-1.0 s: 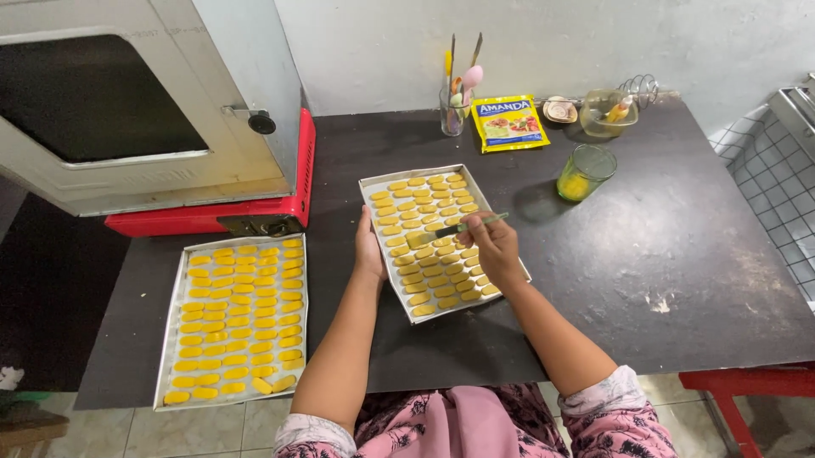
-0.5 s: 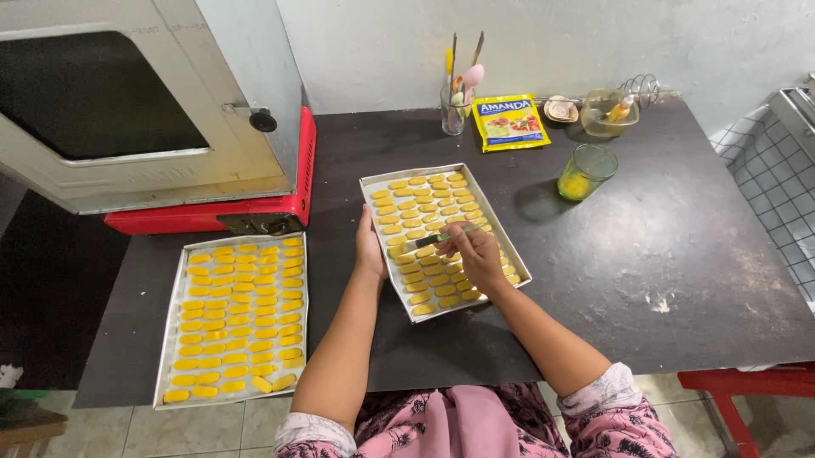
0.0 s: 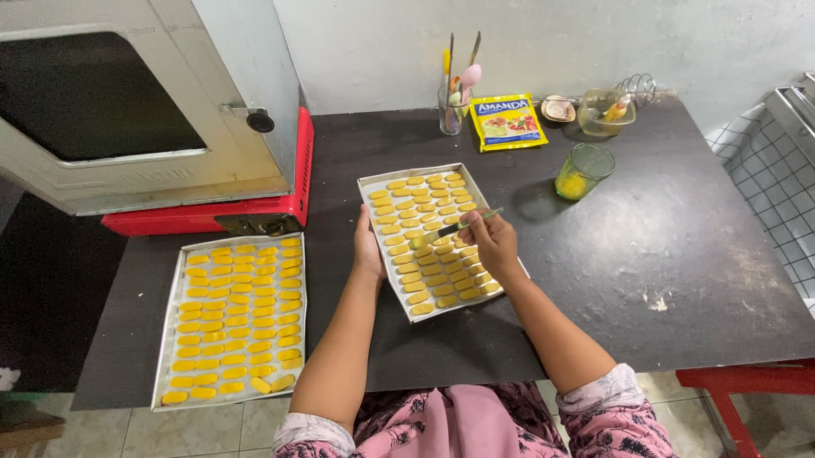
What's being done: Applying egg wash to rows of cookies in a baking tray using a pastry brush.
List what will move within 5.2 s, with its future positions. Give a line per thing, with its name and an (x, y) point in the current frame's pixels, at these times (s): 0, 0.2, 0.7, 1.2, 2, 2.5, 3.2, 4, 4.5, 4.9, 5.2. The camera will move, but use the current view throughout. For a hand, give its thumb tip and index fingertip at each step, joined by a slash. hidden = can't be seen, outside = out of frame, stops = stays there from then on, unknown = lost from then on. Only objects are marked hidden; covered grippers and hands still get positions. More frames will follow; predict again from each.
green-handled pastry brush: (455, 228) (468, 224) (492, 218) (506, 212) (483, 221) (483, 217) (482, 220) (475, 225) (468, 229) (451, 246) (460, 235)
right hand: (474, 210)/(463, 219) (485, 206)/(474, 215) (508, 198)/(499, 206) (521, 195)/(515, 201) (492, 209)/(495, 212) (497, 207)/(494, 211) (493, 208)/(490, 215) (483, 218)/(481, 221) (475, 222)/(470, 226) (448, 245)/(446, 245) (465, 235)/(458, 234)

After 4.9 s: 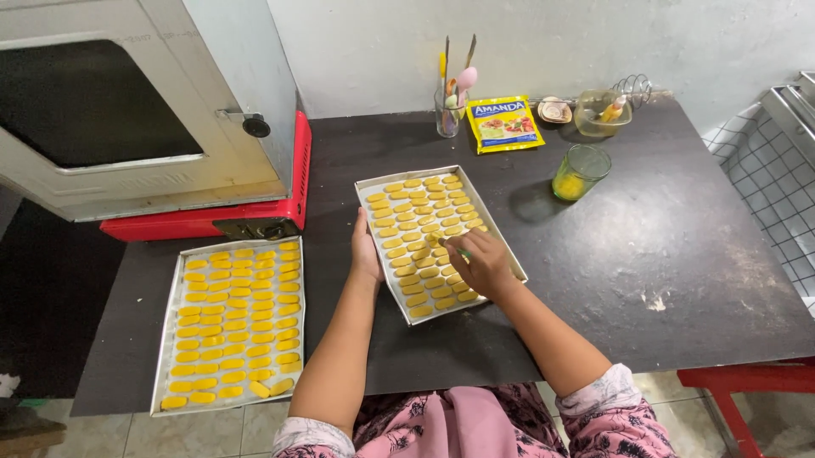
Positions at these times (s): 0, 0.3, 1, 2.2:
green-handled pastry brush: (450, 247) (459, 236) (516, 199) (603, 164)
right hand: (447, 246)/(445, 246) (463, 235)/(456, 235) (531, 201)/(521, 199) (616, 155)/(612, 160)

